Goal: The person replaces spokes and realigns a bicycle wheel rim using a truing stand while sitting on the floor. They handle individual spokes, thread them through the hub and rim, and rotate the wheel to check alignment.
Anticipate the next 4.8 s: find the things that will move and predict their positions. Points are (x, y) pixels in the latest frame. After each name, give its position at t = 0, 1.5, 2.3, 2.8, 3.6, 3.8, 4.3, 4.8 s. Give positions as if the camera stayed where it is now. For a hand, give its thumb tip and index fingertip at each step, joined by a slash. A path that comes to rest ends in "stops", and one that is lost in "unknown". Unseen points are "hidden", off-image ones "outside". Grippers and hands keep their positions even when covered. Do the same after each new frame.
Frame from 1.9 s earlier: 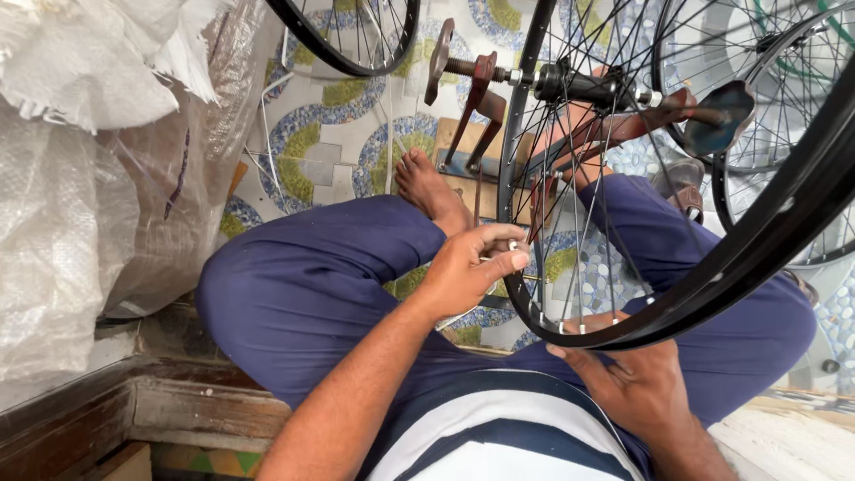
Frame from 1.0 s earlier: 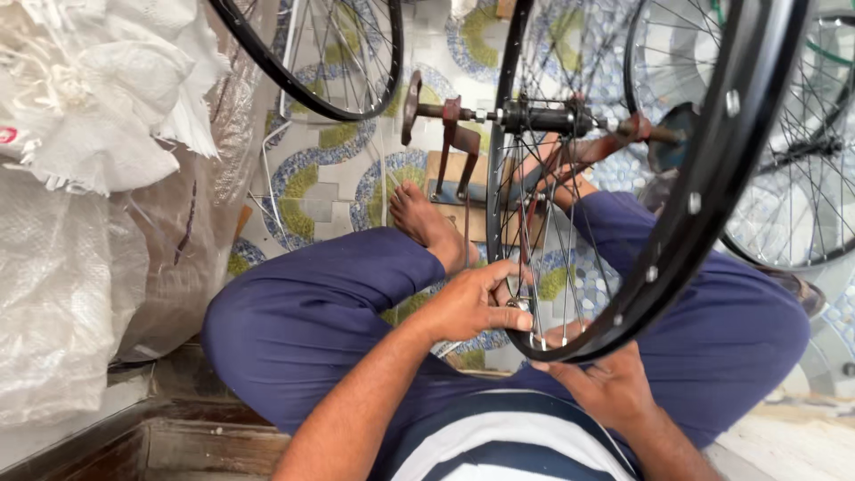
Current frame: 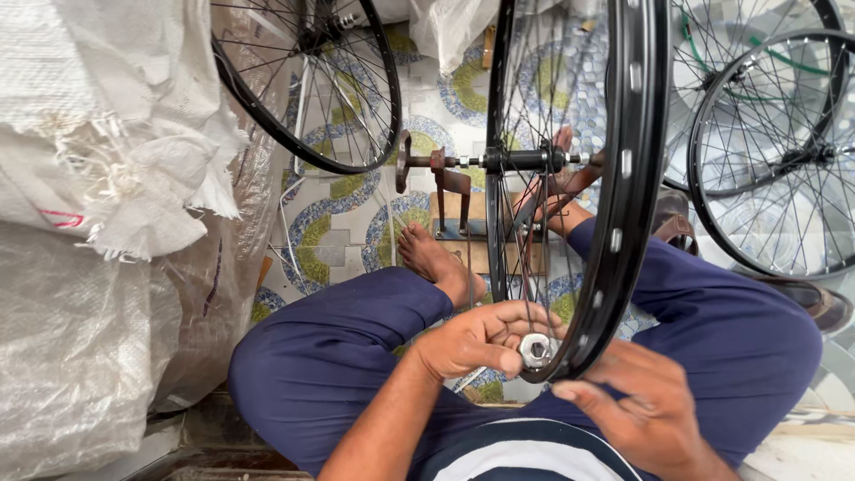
black spoked bicycle wheel: (529, 160) (516, 156) (512, 156) (527, 153) (523, 147) (523, 148) (515, 147) (510, 151)
round silver spoke wrench: (536, 350) (547, 291) (552, 320) (518, 322) (507, 315) (509, 313) (521, 322) (506, 307)
left hand: (530, 366)/(552, 328) (522, 398)/(521, 364) (504, 389)/(503, 357) (505, 287)/(505, 279) (514, 335)/(517, 308) (523, 330)/(510, 303) (516, 314)/(527, 303) (512, 312)/(510, 294)
right hand: (564, 391)/(563, 373) (552, 295)/(547, 289) (537, 329)/(535, 325) (525, 320)/(519, 307) (512, 362)/(518, 340) (510, 360)/(525, 341) (526, 368)/(532, 353) (534, 371)/(541, 353)

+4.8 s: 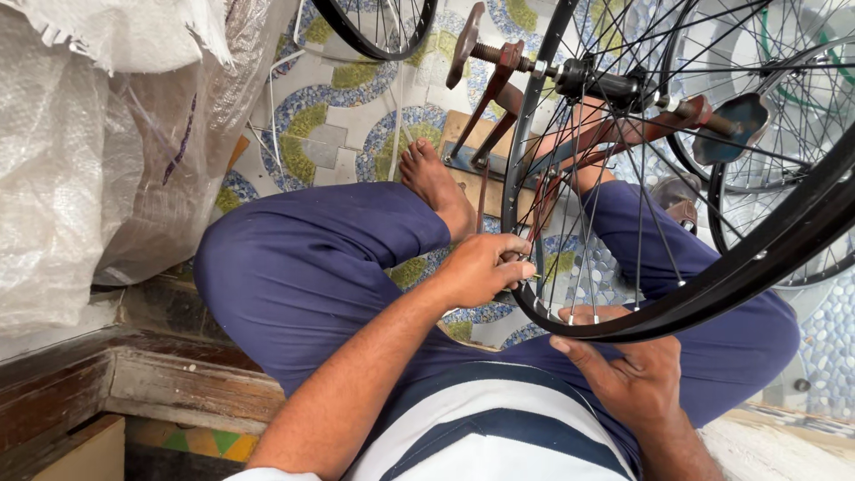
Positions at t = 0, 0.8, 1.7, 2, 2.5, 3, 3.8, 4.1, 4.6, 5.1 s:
round silver spoke wrench: (522, 265) (544, 297) (557, 300) (532, 267) (529, 274) (535, 287) (536, 287) (532, 279) (539, 288) (522, 272)
left hand: (529, 270)/(528, 252) (555, 301)/(550, 267) (550, 301)/(577, 291) (539, 274)/(555, 254) (534, 294)/(537, 258) (532, 288)/(546, 267) (532, 295)/(542, 279) (545, 286)/(538, 258) (545, 309)/(547, 273) (521, 228)/(518, 201)
right hand: (558, 336)/(570, 320) (563, 343)/(567, 324) (593, 347)/(599, 325) (573, 339)/(583, 316) (578, 345)/(591, 320) (546, 344)/(555, 327) (548, 341)/(554, 324) (542, 335)/(548, 319) (563, 324)/(559, 304) (533, 290)/(527, 257)

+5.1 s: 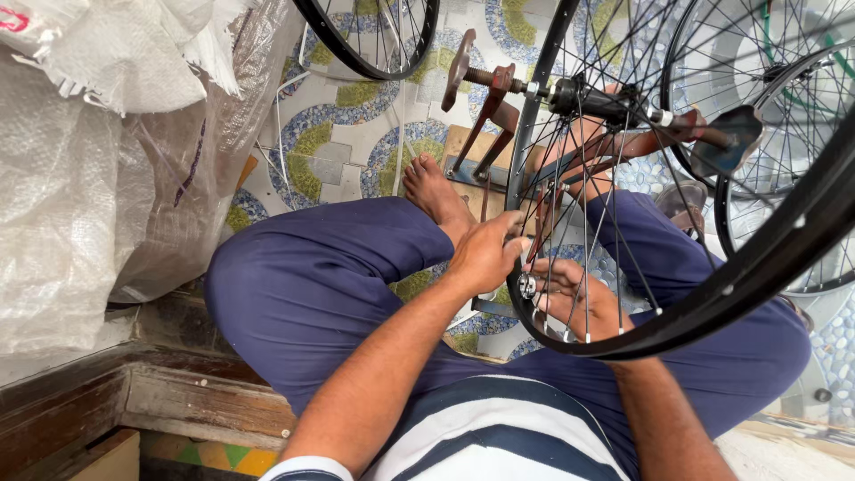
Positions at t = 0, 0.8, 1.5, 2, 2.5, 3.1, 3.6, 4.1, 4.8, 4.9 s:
black spoked bicycle wheel: (596, 104) (599, 101) (588, 104) (582, 114) (595, 116) (632, 114) (607, 117) (612, 114) (591, 111) (591, 111)
round silver spoke wrench: (528, 285) (528, 274) (527, 282) (531, 295) (536, 310) (562, 323) (524, 290) (575, 274) (564, 293) (552, 304)
left hand: (526, 240)/(522, 213) (530, 255)/(531, 246) (530, 297)/(528, 273) (524, 277)/(516, 257) (543, 323)/(547, 308) (555, 328)/(568, 304) (541, 287)/(539, 256) (567, 366)/(574, 333) (524, 350)/(533, 319) (524, 350)/(533, 319)
right hand: (539, 303)/(532, 269) (534, 289)/(538, 261) (542, 289)/(544, 273) (544, 286)/(537, 266) (567, 372)/(571, 353) (604, 377)/(607, 347) (531, 302)/(527, 272) (572, 282)/(580, 262) (574, 286)/(566, 271) (557, 296)/(546, 288)

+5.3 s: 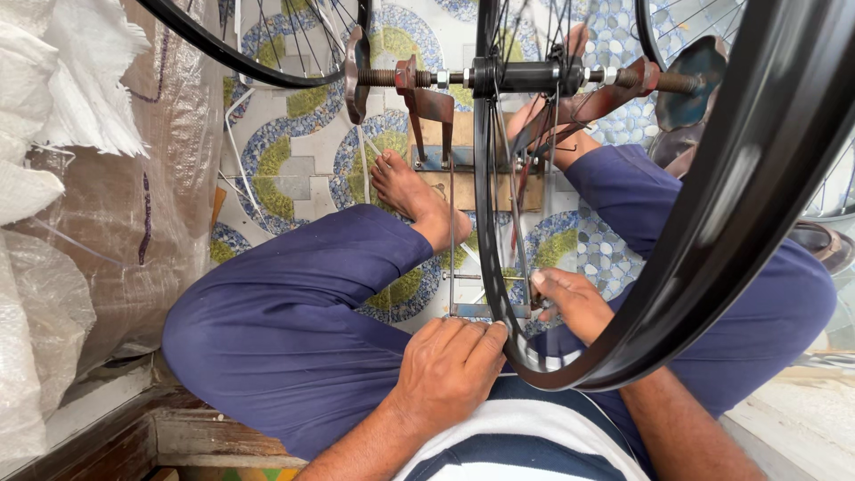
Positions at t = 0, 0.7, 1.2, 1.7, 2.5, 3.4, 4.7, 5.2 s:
black spoked bicycle wheel: (529, 77) (529, 77) (533, 76) (534, 65) (532, 60) (526, 73) (525, 73) (535, 61)
round silver spoke wrench: (537, 294) (543, 290) (553, 270) (516, 282) (504, 274) (518, 294) (536, 328) (524, 297)
left hand: (501, 357)/(502, 326) (502, 357)/(503, 328) (513, 366)/(504, 322) (509, 255)/(506, 246) (514, 295)/(516, 263) (519, 313)/(526, 288) (515, 337)/(557, 308) (497, 239)/(488, 225)
right hand: (535, 277)/(525, 291) (546, 267)/(532, 284) (550, 268)/(547, 254) (524, 285)/(518, 266) (520, 322)/(520, 296) (534, 355)/(539, 340) (580, 366)/(589, 346) (537, 305)/(521, 280)

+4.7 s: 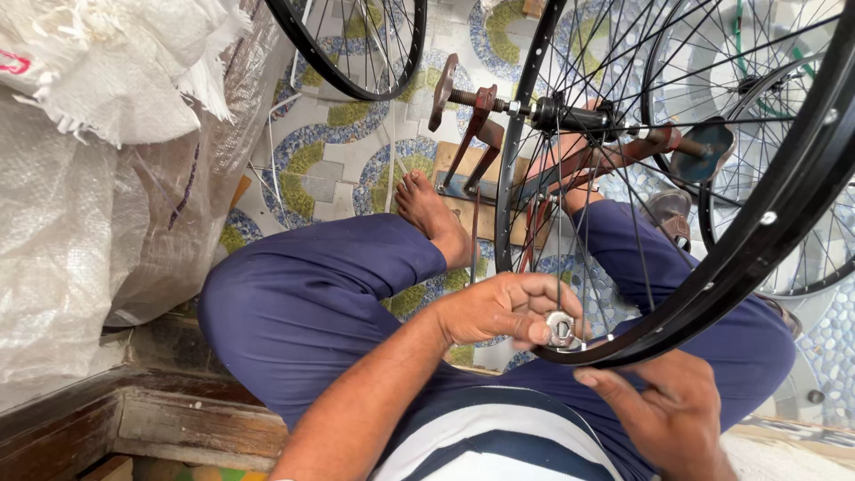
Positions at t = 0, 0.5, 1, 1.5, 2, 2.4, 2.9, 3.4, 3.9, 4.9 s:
black spoked bicycle wheel: (577, 118) (577, 114) (579, 114) (574, 115) (631, 110) (595, 115) (573, 119) stops
round silver spoke wrench: (561, 329) (534, 315) (527, 292) (528, 292) (541, 279) (550, 269) (555, 300) (538, 300) (537, 311) (525, 293)
left hand: (545, 332)/(579, 316) (519, 257)/(509, 246) (527, 268)/(523, 263) (534, 311)/(523, 285) (581, 314)/(581, 287) (564, 369)/(560, 342) (512, 360)/(520, 324) (513, 359)/(520, 324) (513, 356)/(520, 324) (512, 253)/(502, 237)
right hand: (590, 374)/(600, 357) (547, 323)/(531, 301) (530, 295)/(524, 274) (540, 292)/(535, 285) (522, 286)/(520, 274) (558, 263)/(561, 255) (560, 298)/(563, 288) (542, 314)/(533, 304) (539, 298)/(529, 312) (538, 300)/(528, 277)

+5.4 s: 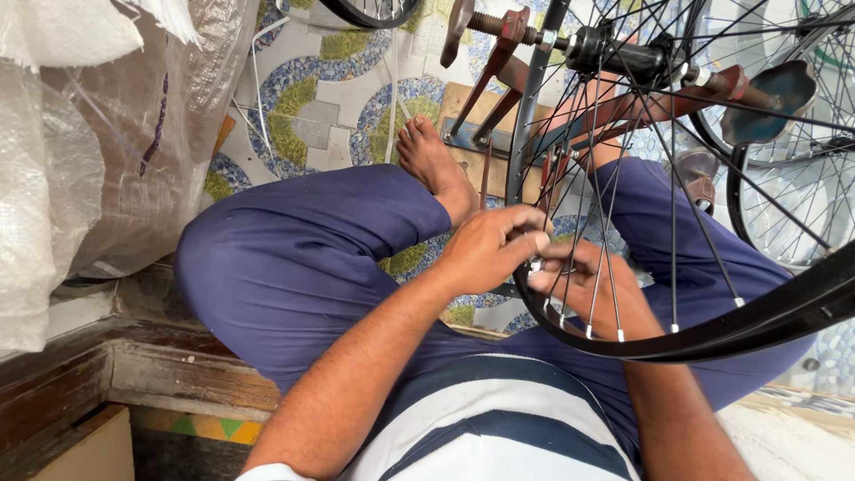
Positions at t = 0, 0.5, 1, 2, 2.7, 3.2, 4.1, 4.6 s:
black spoked bicycle wheel: (623, 59) (625, 60) (621, 60) (625, 55) (619, 60) (626, 53) (616, 70) (612, 73)
round silver spoke wrench: (536, 266) (542, 261) (557, 288) (546, 272) (537, 277) (539, 255) (531, 256) (533, 260)
left hand: (538, 235)/(537, 225) (563, 271)/(538, 248) (560, 308)/(581, 285) (554, 292)/(557, 268) (535, 214)/(529, 183) (539, 233)/(541, 219) (541, 271)/(553, 242) (533, 269)/(530, 216)
right hand: (538, 287)/(546, 263) (550, 313)/(556, 298) (573, 346)/(579, 328) (580, 348)/(589, 332) (543, 288)/(546, 271) (542, 259)/(535, 240) (545, 262)/(537, 247) (540, 255)/(535, 232)

